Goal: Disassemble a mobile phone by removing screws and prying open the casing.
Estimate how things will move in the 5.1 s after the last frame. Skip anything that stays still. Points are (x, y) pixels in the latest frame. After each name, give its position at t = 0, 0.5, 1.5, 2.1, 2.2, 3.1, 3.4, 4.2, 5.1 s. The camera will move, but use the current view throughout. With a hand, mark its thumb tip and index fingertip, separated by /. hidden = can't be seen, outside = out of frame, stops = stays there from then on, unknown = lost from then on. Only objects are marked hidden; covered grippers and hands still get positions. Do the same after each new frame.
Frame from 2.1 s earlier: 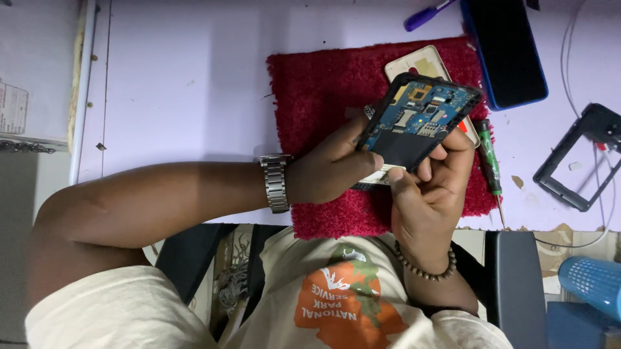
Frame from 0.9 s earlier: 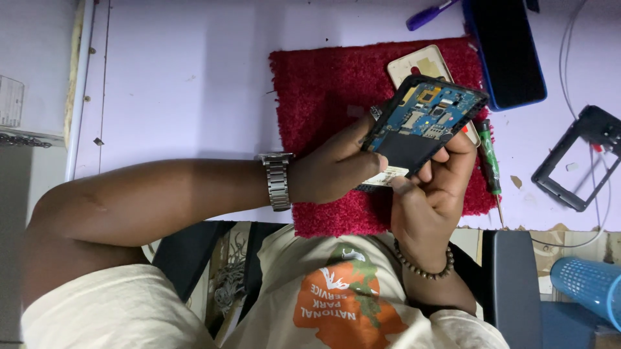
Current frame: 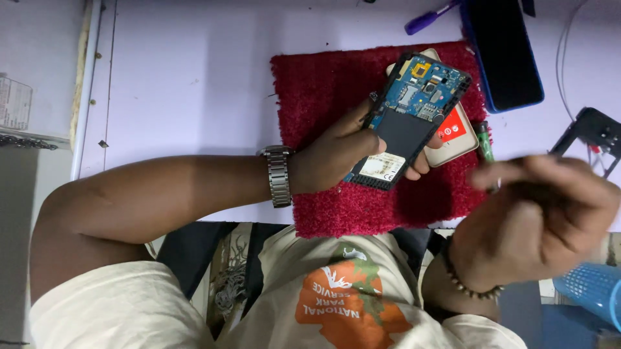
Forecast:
opened black phone with cracked screen: (408, 121) (408, 136) (403, 144) (402, 142) (402, 143) (401, 147) (401, 150) (408, 155) (404, 154)
left hand: (390, 150)/(431, 128) (387, 157)/(415, 137) (392, 161)/(419, 154) (392, 176)/(407, 157) (390, 177)/(406, 160) (398, 188)/(403, 163) (397, 194)/(395, 123) (398, 185)/(424, 160) (396, 182)/(415, 170)

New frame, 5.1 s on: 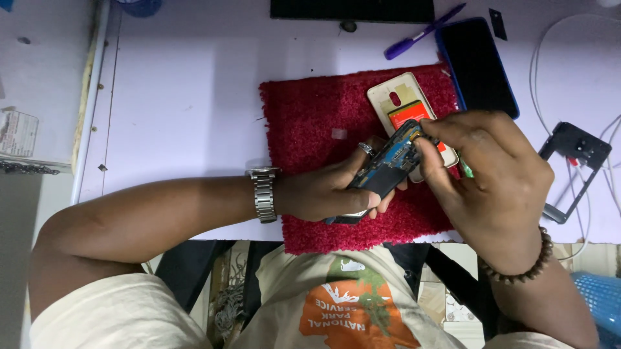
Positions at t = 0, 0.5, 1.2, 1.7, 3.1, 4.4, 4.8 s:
opened black phone with cracked screen: (382, 173) (382, 173) (385, 174) (386, 177) (388, 123) (403, 131) (394, 137)
left hand: (374, 199)/(396, 187) (375, 196)/(398, 182) (375, 198)/(400, 185) (375, 201)/(405, 188) (389, 175)/(363, 104) (348, 121)/(425, 160) (356, 148)/(397, 151)
right hand: (418, 135)/(426, 125) (425, 134)/(433, 120) (412, 146)/(437, 125) (442, 128)/(440, 123) (394, 154)/(382, 142) (427, 125)/(424, 156) (424, 127)/(409, 156)

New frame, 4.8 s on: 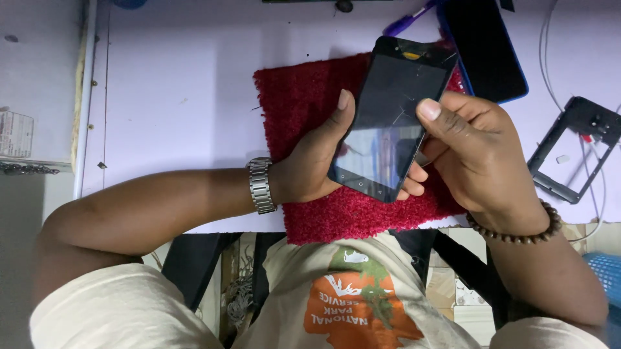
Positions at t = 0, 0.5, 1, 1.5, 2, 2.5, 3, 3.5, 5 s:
opened black phone with cracked screen: (392, 118) (393, 114) (396, 125) (389, 136) (389, 142) (392, 135) (394, 144) (393, 138) (311, 41)
cream back cover with red battery: (400, 66) (400, 66) (400, 66) (400, 66) (400, 66) (400, 66) (400, 66) (400, 66) (335, 186)
left hand: (354, 133)/(397, 134) (339, 98)/(421, 152) (345, 115)/(413, 149) (353, 115)/(422, 148) (353, 127)/(412, 156) (361, 119)/(419, 151) (375, 116)/(417, 160) (364, 104)/(415, 163) (274, 22)/(336, 40)
right hand: (422, 105)/(408, 137) (415, 118)/(409, 148) (415, 140)/(404, 168) (408, 150)/(417, 184) (407, 155)/(409, 184) (414, 149)/(413, 163) outside unknown

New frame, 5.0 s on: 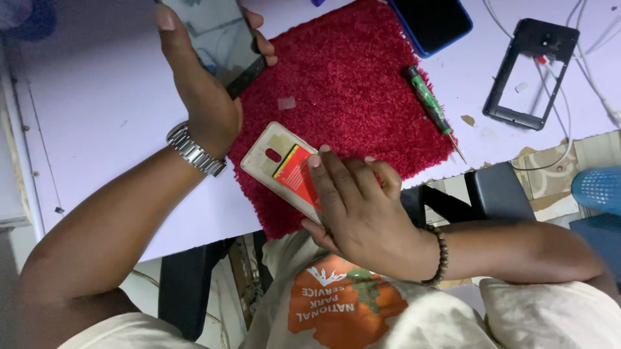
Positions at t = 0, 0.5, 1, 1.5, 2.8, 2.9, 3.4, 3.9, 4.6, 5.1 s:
opened black phone with cracked screen: (215, 29) (217, 17) (378, 159) (360, 152) (350, 186) stops
cream back cover with red battery: (294, 174) (298, 109) stops
thin metal pry blade: hidden hidden hidden hidden (411, 137) (411, 135) (408, 141) (397, 141) (391, 144) (393, 146)
left hand: (160, 17)/(247, 22) (181, 17)/(273, 35) (341, 166)/(378, 142) (319, 138)/(373, 211) (355, 189)/(396, 147) (354, 189)/(391, 148) (354, 191)/(401, 134) (359, 196)/(392, 131) (360, 199)/(380, 191) (359, 205)/(386, 162)
right hand: (300, 219)/(316, 160) (347, 111)/(350, 63) unknown

